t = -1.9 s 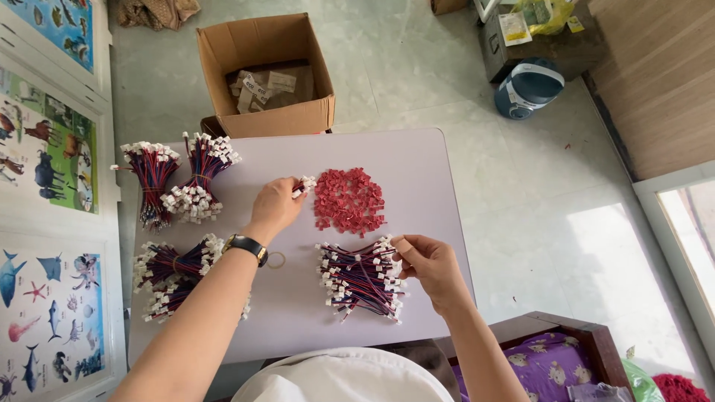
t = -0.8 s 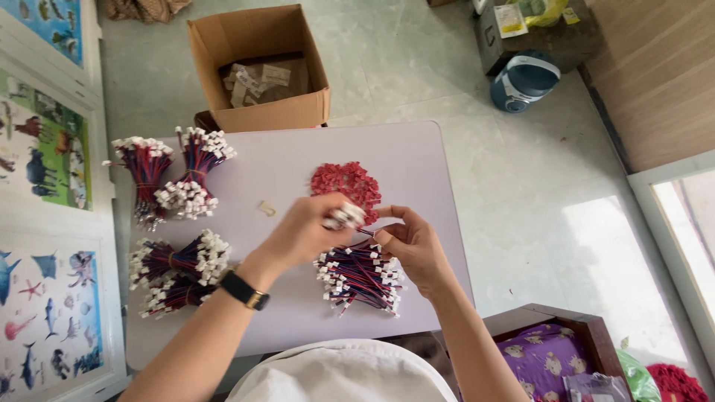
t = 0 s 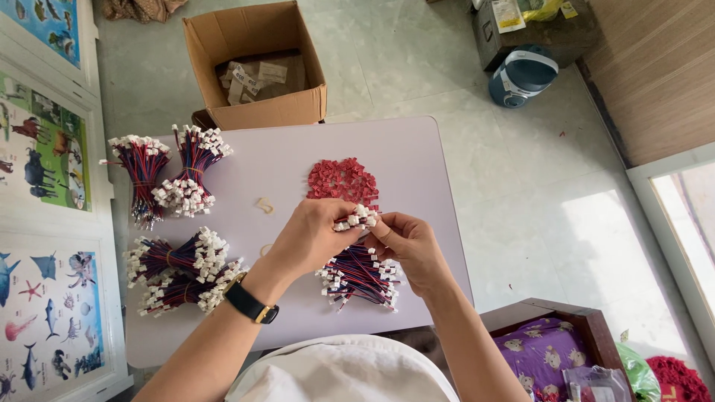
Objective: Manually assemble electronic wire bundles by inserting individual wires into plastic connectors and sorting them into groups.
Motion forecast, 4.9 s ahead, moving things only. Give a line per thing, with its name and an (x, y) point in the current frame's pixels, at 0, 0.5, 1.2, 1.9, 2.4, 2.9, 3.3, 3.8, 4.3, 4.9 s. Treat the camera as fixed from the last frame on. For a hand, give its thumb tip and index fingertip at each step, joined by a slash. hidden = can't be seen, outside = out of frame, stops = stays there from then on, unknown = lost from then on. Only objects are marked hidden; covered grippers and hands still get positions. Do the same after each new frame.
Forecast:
small bunch of red and blue wires with white connectors: (354, 220) (352, 220) (354, 216) (314, 210) (319, 212) (338, 211) (353, 226) (358, 232) (361, 233) (334, 214)
left hand: (361, 230)/(362, 218) (358, 227)/(360, 217) (369, 224)/(363, 219) (318, 222)/(309, 212) (316, 218)/(309, 213) (354, 220)/(353, 222) (369, 234)/(367, 228) (374, 238)/(379, 231) (372, 238)/(375, 228) (351, 222)/(351, 217)
right hand: (375, 221)/(369, 228) (371, 221)/(366, 230) (381, 218)/(375, 224) (389, 277)/(392, 270) (390, 233)/(386, 235) (363, 223)/(360, 226) (387, 232)/(380, 226) (388, 239)/(377, 241) (387, 233)/(377, 239) (381, 265)/(380, 262)

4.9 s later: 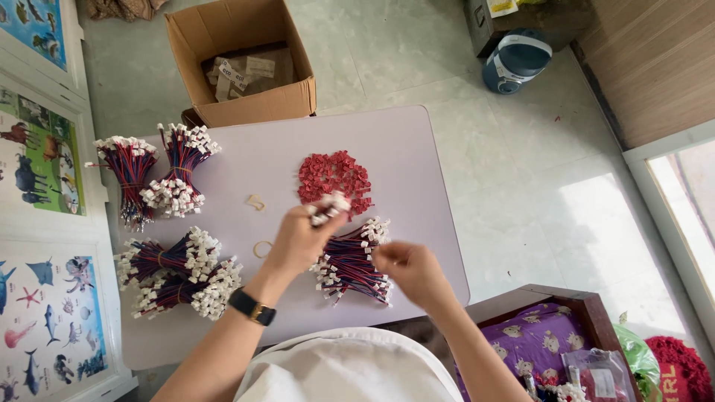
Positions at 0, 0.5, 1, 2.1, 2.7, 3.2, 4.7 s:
small bunch of red and blue wires with white connectors: (327, 209) (299, 201) (303, 196) (340, 226) (302, 197) (310, 206) (341, 225)
left hand: (345, 216)/(346, 212) (305, 210)/(297, 202) (322, 203)/(327, 201) (367, 228)/(363, 223) (306, 202)/(301, 195) (306, 213)/(306, 201) (354, 232)/(355, 219)
right hand: (377, 259)/(376, 257) (377, 291)/(377, 283) (384, 258)/(379, 257) (382, 219)/(372, 230) (368, 252)/(369, 247) (372, 235)/(367, 234) (371, 218)/(363, 225)

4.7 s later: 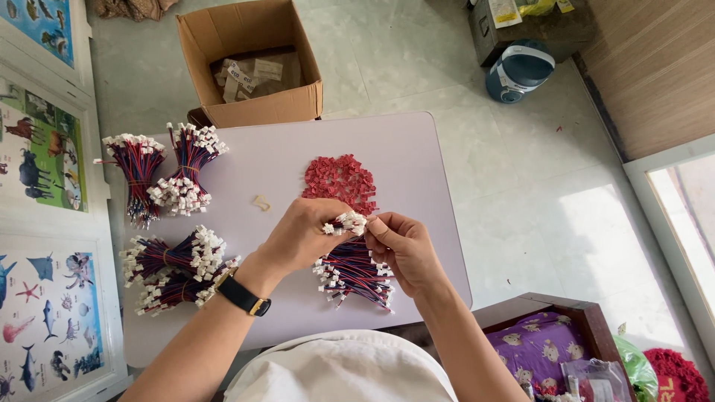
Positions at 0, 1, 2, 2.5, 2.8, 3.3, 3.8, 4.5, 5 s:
small bunch of red and blue wires with white connectors: (344, 226) (308, 194) (335, 215) (328, 214) (331, 217) (337, 224) (338, 215) (315, 194) (321, 191)
left hand: (357, 232)/(358, 220) (306, 205)/(303, 192) (350, 224)/(354, 205) (351, 221)/(353, 211) (345, 229)/(347, 219) (351, 227)/(356, 217) (348, 222)/(361, 207) (317, 205)/(308, 197) (340, 204)/(337, 211)
right hand: (373, 219)/(366, 226) (376, 233)/(377, 232) (364, 212)/(356, 216) (368, 212)/(362, 218) (364, 220)/(365, 196) (371, 216)/(361, 219) (379, 215)/(373, 221) (374, 245)/(380, 242) (358, 208)/(351, 213)

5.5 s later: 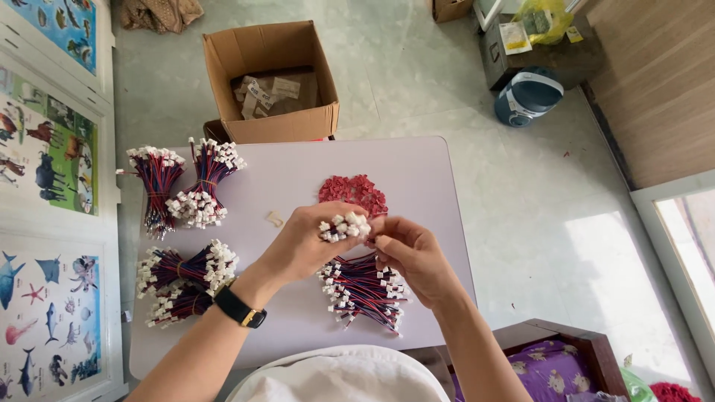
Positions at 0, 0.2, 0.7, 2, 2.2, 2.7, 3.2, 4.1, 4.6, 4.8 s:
small bunch of red and blue wires with white connectors: (343, 228) (349, 230) (350, 226) (335, 220) (339, 222) (346, 229) (340, 226) (306, 203) (323, 201) (308, 198)
left hand: (360, 234)/(360, 219) (362, 243)/(365, 228) (371, 234)/(369, 227) (353, 234)/(355, 232) (355, 236)/(354, 233) (358, 236)/(359, 224) (359, 230)/(354, 229) (328, 210)/(323, 218) (325, 212)/(320, 200) (320, 209)/(314, 208)
right hand: (379, 237)/(372, 229) (380, 234)/(374, 221) (388, 225)/(382, 236) (366, 246)/(359, 242) (374, 236)/(365, 237) (376, 231)/(369, 234) (376, 230)/(372, 235) (381, 255)/(385, 243) (384, 263)/(386, 258) (388, 256)/(381, 245)

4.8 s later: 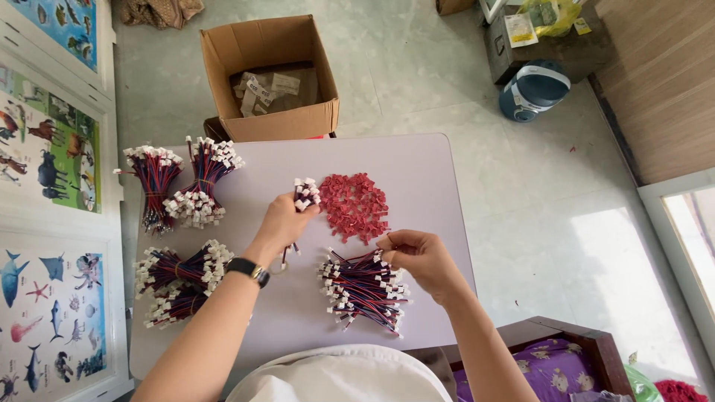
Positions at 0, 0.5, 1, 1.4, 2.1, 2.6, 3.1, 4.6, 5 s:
small bunch of red and blue wires with white connectors: (305, 197) (350, 229) (349, 234) (347, 236) (293, 196) (317, 197) (341, 228) (316, 198) (299, 195)
left hand: (318, 208)/(311, 207) (373, 240)/(368, 237) (363, 243)/(366, 232) (370, 251)/(370, 249) (311, 202)/(307, 215) (326, 209)/(315, 209) (353, 235)/(358, 224) (320, 208)/(313, 197) (313, 204)/(304, 203)
right hand: (386, 255)/(380, 245) (385, 234)/(375, 235) (387, 239)/(378, 229) (380, 244)/(369, 250) (382, 272)/(383, 265) (381, 241)/(374, 240) (374, 223)/(365, 226) (375, 264)/(379, 261) (383, 257)/(380, 247)

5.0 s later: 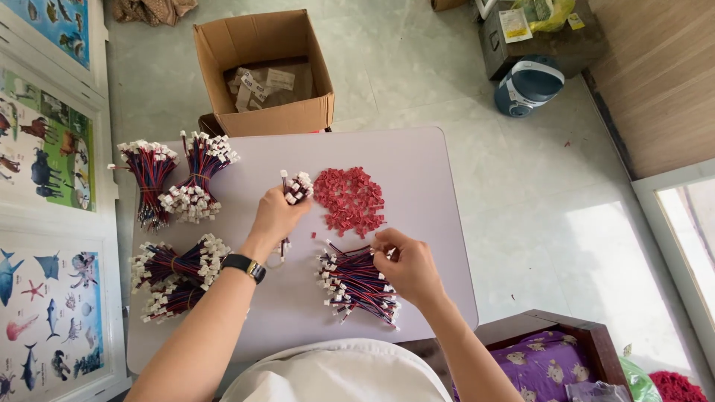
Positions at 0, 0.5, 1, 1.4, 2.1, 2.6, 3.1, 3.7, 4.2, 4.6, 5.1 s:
small bunch of red and blue wires with white connectors: (296, 191) (348, 218) (341, 218) (341, 223) (286, 195) (307, 214) (338, 219) (340, 220) (343, 222) (347, 221) (264, 194)
left hand: (310, 200)/(301, 199) (361, 224)/(361, 214) (355, 238)/(352, 232) (356, 237)/(357, 226) (310, 205)/(301, 218) (315, 225)/(308, 224) (358, 230)/(354, 228) (359, 240)/(361, 229) (363, 234)/(363, 224) (355, 228)/(360, 213) (278, 186)/(285, 176)
right hand: (380, 252)/(377, 242) (374, 224)/(363, 221) (374, 226)/(372, 219) (370, 226)/(364, 237) (371, 264)/(374, 257) (372, 239)/(369, 239) (371, 224)/(363, 229) (373, 226)/(363, 237) (374, 221)/(366, 233) (372, 220)/(365, 230) (374, 250)/(376, 247)

